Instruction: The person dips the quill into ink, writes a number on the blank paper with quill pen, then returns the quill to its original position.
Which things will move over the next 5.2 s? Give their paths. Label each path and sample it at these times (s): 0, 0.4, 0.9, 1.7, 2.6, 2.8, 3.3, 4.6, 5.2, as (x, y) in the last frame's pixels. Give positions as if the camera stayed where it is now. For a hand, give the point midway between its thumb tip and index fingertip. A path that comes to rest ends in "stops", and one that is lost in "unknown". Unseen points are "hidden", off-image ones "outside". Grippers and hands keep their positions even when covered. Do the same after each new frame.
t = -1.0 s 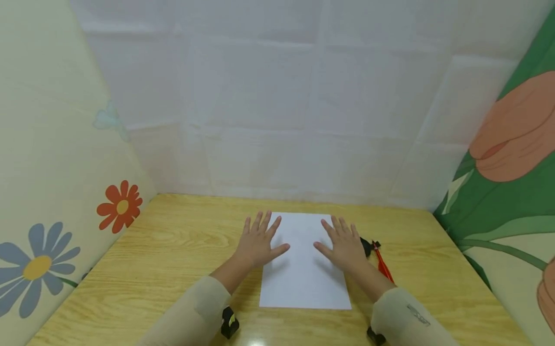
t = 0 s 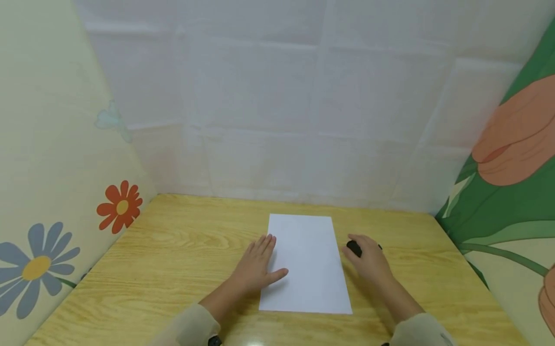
red feather quill pen: hidden (388, 287) (388, 287) (388, 287) (387, 281) (387, 281) (383, 277) (365, 267) (361, 257)
left hand: (271, 254) (271, 263) (267, 272) unknown
right hand: (337, 241) (348, 245) (360, 250) (370, 255) (368, 256) (369, 254) (365, 250) (358, 238) (357, 239)

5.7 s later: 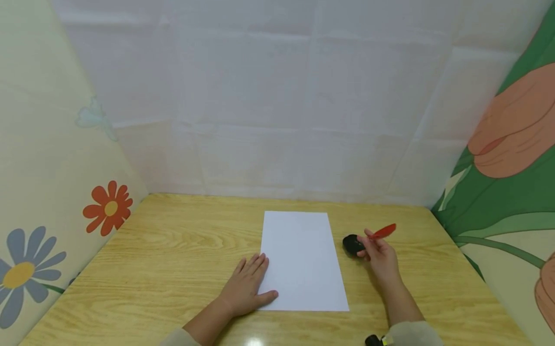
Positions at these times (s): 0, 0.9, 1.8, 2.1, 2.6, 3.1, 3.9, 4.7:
red feather quill pen: (378, 235) (396, 246) (396, 248) (393, 246) (391, 246) (391, 243) (357, 234) (341, 225)
right hand: (355, 233) (350, 238) (348, 241) (349, 242) (350, 244) (344, 236) (318, 229) (308, 224)

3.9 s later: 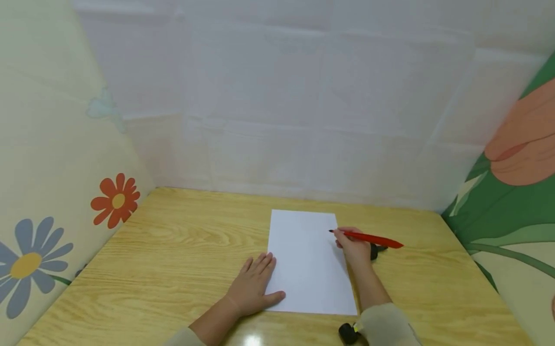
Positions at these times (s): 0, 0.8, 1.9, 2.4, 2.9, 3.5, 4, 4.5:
red feather quill pen: (366, 237) (350, 227) (343, 222) stops
right hand: (326, 230) (315, 225) (313, 221) stops

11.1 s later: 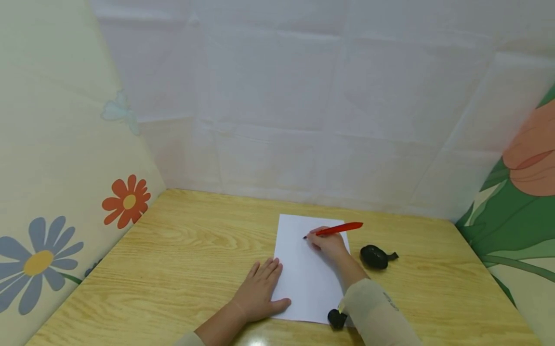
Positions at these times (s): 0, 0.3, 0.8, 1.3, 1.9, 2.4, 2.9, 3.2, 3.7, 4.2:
red feather quill pen: (334, 230) (333, 230) (333, 231) (333, 232) (331, 234) (332, 235) (331, 236) (331, 237) stops
right hand: (299, 235) (299, 235) (298, 237) (297, 237) (297, 240) (296, 242) (295, 245) (295, 246) (295, 249) (295, 251)

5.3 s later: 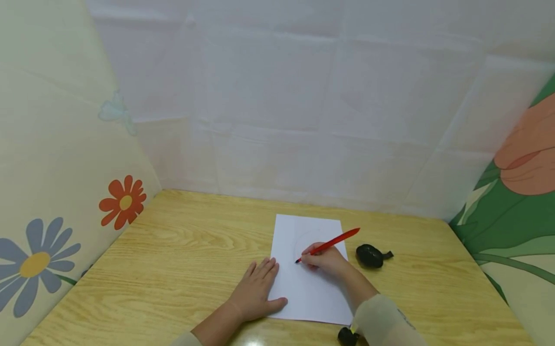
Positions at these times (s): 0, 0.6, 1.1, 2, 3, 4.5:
red feather quill pen: (328, 244) (329, 246) (330, 249) (333, 253) (337, 257) (349, 261)
right hand: (292, 257) (292, 260) (294, 263) (297, 268) (301, 271) (312, 275)

